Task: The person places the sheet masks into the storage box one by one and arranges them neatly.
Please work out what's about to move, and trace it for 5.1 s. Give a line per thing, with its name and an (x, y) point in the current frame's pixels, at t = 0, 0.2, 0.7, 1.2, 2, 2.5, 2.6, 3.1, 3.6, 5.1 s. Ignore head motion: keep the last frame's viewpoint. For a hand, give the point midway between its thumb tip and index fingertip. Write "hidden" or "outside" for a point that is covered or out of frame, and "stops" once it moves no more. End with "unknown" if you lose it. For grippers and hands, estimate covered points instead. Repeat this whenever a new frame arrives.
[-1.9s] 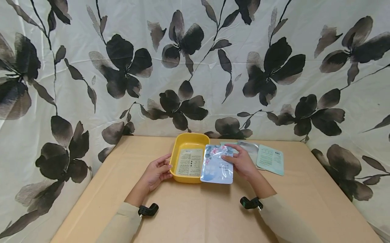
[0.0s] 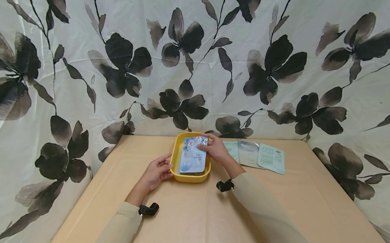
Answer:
blue floral sheet mask packet: (194, 155) (191, 156) (191, 157) (189, 160) stops
right hand: (198, 141) (195, 142) (194, 144) (195, 148) (198, 150) (200, 149) (200, 149) (201, 150) (208, 157) (235, 168)

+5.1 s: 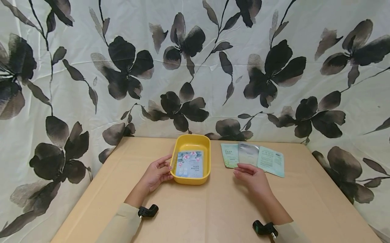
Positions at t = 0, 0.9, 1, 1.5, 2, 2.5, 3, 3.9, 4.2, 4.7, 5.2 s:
right hand: (235, 170) (258, 166) (260, 166) (268, 162) (272, 156) (275, 153) (277, 152) (280, 154) stops

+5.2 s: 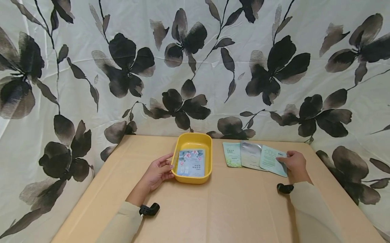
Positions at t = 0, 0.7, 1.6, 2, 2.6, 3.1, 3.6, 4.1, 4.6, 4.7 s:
mint green sheet mask packet: (273, 161) (273, 161) (273, 162) (274, 162) (274, 163) (273, 164) (272, 167) (269, 169) (267, 171) (266, 172)
right hand: (285, 157) (285, 159) (284, 157) (286, 156) (286, 156) (285, 157) (284, 160) (280, 162) (277, 163) (275, 164)

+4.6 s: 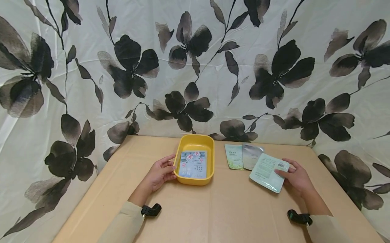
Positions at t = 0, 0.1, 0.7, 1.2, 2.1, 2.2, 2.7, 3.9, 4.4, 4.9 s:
mint green sheet mask packet: (269, 173) (268, 174) (261, 176) (251, 177) (237, 172) (235, 170) (230, 169) (209, 161) (201, 159) (197, 159)
right hand: (279, 165) (278, 166) (270, 166) (260, 166) (245, 160) (243, 159) (236, 157) (215, 149) (206, 148) (203, 147)

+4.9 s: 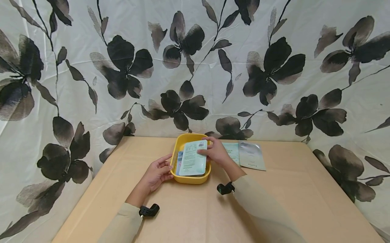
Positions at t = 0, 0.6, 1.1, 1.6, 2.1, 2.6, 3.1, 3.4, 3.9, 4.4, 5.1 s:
right hand: (198, 146) (195, 147) (197, 149) (197, 150) (199, 151) (201, 151) (210, 152) (216, 152) (225, 153) (235, 153) (247, 148)

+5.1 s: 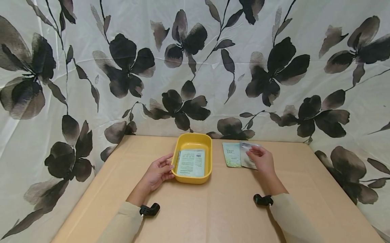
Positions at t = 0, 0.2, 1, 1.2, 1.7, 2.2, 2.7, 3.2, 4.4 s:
right hand: (249, 150) (250, 149) (258, 145) (259, 146) stops

